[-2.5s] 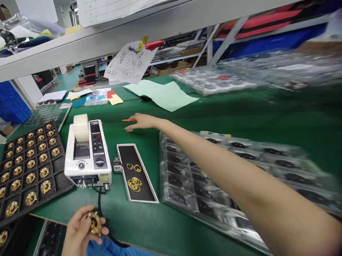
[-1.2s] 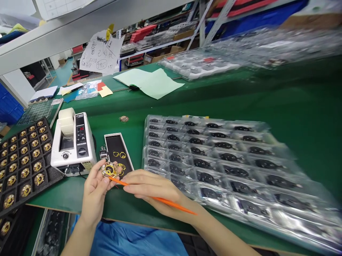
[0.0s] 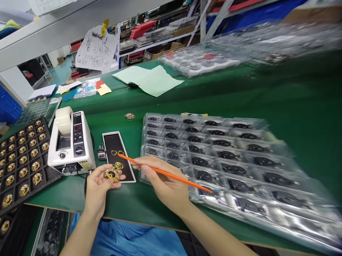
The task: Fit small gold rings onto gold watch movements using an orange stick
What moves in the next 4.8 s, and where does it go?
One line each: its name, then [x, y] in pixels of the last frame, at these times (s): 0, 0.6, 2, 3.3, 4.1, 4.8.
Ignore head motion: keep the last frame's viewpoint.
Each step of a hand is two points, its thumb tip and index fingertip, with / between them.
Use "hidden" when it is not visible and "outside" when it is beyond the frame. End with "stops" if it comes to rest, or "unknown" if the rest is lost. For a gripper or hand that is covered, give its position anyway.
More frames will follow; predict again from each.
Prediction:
orange stick: [165, 174] [132, 195] [125, 160] [168, 137] [122, 168] [129, 169]
gold watch movement: [112, 175] [110, 175] [108, 171] [108, 179] [106, 172] [104, 166]
left hand: [118, 176]/[111, 167] [116, 174]/[112, 167] [109, 174]/[106, 162] [105, 180]/[107, 167] [103, 175]/[102, 160] [110, 170]/[108, 174]
right hand: [141, 164]/[131, 164] [126, 176]/[118, 176] [132, 160]/[129, 165] [169, 122]/[180, 134] [112, 166]/[109, 173] [114, 168]/[112, 173]

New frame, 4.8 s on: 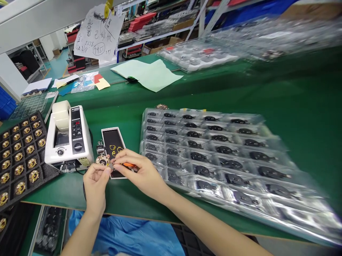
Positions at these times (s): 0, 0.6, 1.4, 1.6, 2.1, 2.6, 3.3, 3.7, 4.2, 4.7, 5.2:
orange stick: [130, 166] [130, 159] [124, 163] [117, 168] [121, 161] [134, 201] [124, 190] [123, 192] [122, 192] [127, 197] [127, 196]
gold watch movement: [103, 163] [111, 167] [112, 167] [109, 167] [109, 169] [104, 171] [106, 179] [105, 181] stops
left hand: [110, 167]/[108, 170] [111, 171]/[108, 156] [114, 170]/[110, 158] [113, 166]/[108, 161] [113, 166]/[108, 162] [109, 168]/[104, 171] [108, 177]/[108, 171] [107, 178]/[112, 172] [107, 178]/[111, 173] [109, 182]/[112, 175] [109, 181]/[112, 175]
right hand: [114, 164]/[112, 170] [114, 164]/[116, 169] [116, 163]/[118, 171] [116, 166]/[113, 170] [113, 165]/[115, 170] [116, 181]/[107, 184] [114, 176]/[109, 176] [114, 181]/[108, 179] stops

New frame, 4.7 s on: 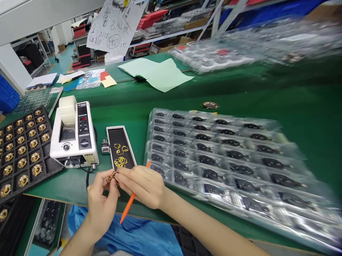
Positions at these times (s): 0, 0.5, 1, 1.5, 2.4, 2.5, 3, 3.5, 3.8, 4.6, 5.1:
orange stick: [134, 195] [134, 194] [141, 177] [131, 195] [136, 172] [134, 169] [142, 169] [144, 166] [147, 164] [142, 166] [140, 165]
gold watch movement: [111, 181] [112, 179] [114, 183] [108, 180] [104, 171] [110, 171] [115, 164] [118, 161] [117, 161] [121, 173] [119, 173]
clear tape piece: hidden hidden hidden hidden hidden hidden hidden hidden [77, 175] [121, 181] [119, 181]
left hand: [114, 179]/[117, 172] [114, 179]/[117, 173] [118, 176]/[111, 176] [117, 178]/[108, 183] [107, 170]/[112, 172] [106, 171]/[114, 164] [71, 167]/[81, 165] [70, 163]/[80, 164] [71, 167]/[74, 176] [120, 175]/[119, 187] [117, 172]/[114, 186]
right hand: [122, 182]/[115, 178] [121, 180]/[116, 177] [123, 164]/[121, 172] [115, 177]/[121, 188] [114, 166]/[121, 183] [112, 168]/[119, 184] [114, 168]/[124, 177] [117, 164]/[128, 174] [120, 163]/[126, 174] [134, 170]/[132, 180] [131, 171]/[131, 179]

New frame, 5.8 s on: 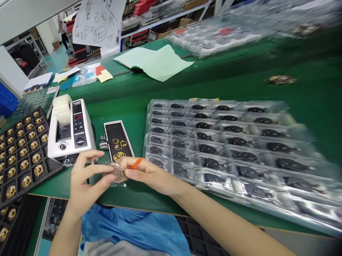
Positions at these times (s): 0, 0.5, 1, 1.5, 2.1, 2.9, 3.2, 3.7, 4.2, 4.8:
orange stick: [136, 164] [133, 167] [126, 101] [141, 87] [182, 172] [170, 167] [169, 166] [156, 172] [164, 142] [153, 146]
gold watch movement: [117, 173] [121, 181] [138, 145] [158, 102] stops
gold watch movement: [44, 139] [44, 139] [44, 141] [40, 135] [113, 155] [117, 160] [113, 159] [116, 157] [115, 161] [114, 169]
left hand: [111, 173]/[113, 169] [124, 204]/[116, 162] [44, 141]/[44, 141] [38, 131]/[39, 136] [107, 152]/[110, 140] [110, 157]/[116, 146] [116, 159]/[114, 146] [120, 158]/[114, 144] [122, 163]/[116, 150] [122, 167]/[117, 165]
right hand: [126, 171]/[125, 178] [122, 182]/[113, 185] [119, 107]/[122, 108] [137, 90]/[139, 97] [153, 166]/[132, 172] [150, 171]/[130, 176] [148, 170]/[132, 176] [130, 164]/[117, 165] [151, 137]/[141, 146] [143, 139]/[143, 155]

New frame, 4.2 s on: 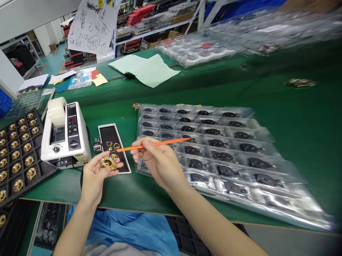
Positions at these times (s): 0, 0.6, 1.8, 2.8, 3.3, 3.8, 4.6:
orange stick: [153, 144] [143, 148] [133, 157] [157, 110] [161, 113] [151, 126] [122, 161]
gold watch movement: [108, 164] [107, 171] [107, 164] [92, 186] [82, 188] [85, 192] [88, 165]
small gold ring: [108, 163] hidden [116, 171] hidden hidden hidden hidden
left hand: [115, 165]/[109, 153] [115, 169]/[110, 167] [109, 168]/[106, 154] [94, 185]/[97, 173] [88, 189]/[90, 174] [89, 190]/[91, 176] [107, 169]/[106, 171]
right hand: [141, 140]/[132, 148] [134, 142]/[134, 158] [119, 172]/[125, 173] [158, 114]/[161, 113] [166, 115]/[168, 119] unknown

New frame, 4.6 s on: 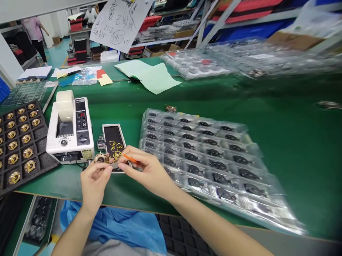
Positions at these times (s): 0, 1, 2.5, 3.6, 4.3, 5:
orange stick: [131, 159] [127, 157] [115, 163] [122, 195] [125, 199] [120, 199]
gold watch movement: [101, 160] [114, 164] [112, 165] [110, 172] [110, 175] [108, 174]
left hand: [115, 166]/[113, 168] [114, 170]/[112, 152] [114, 162]/[111, 156] [115, 169]/[111, 169] [112, 175]/[114, 167] [110, 176]/[114, 168]
right hand: [118, 162]/[118, 168] [118, 161]/[120, 168] [117, 161]/[117, 165] [118, 170]/[111, 169] [121, 176]/[114, 173] [117, 174]/[112, 173]

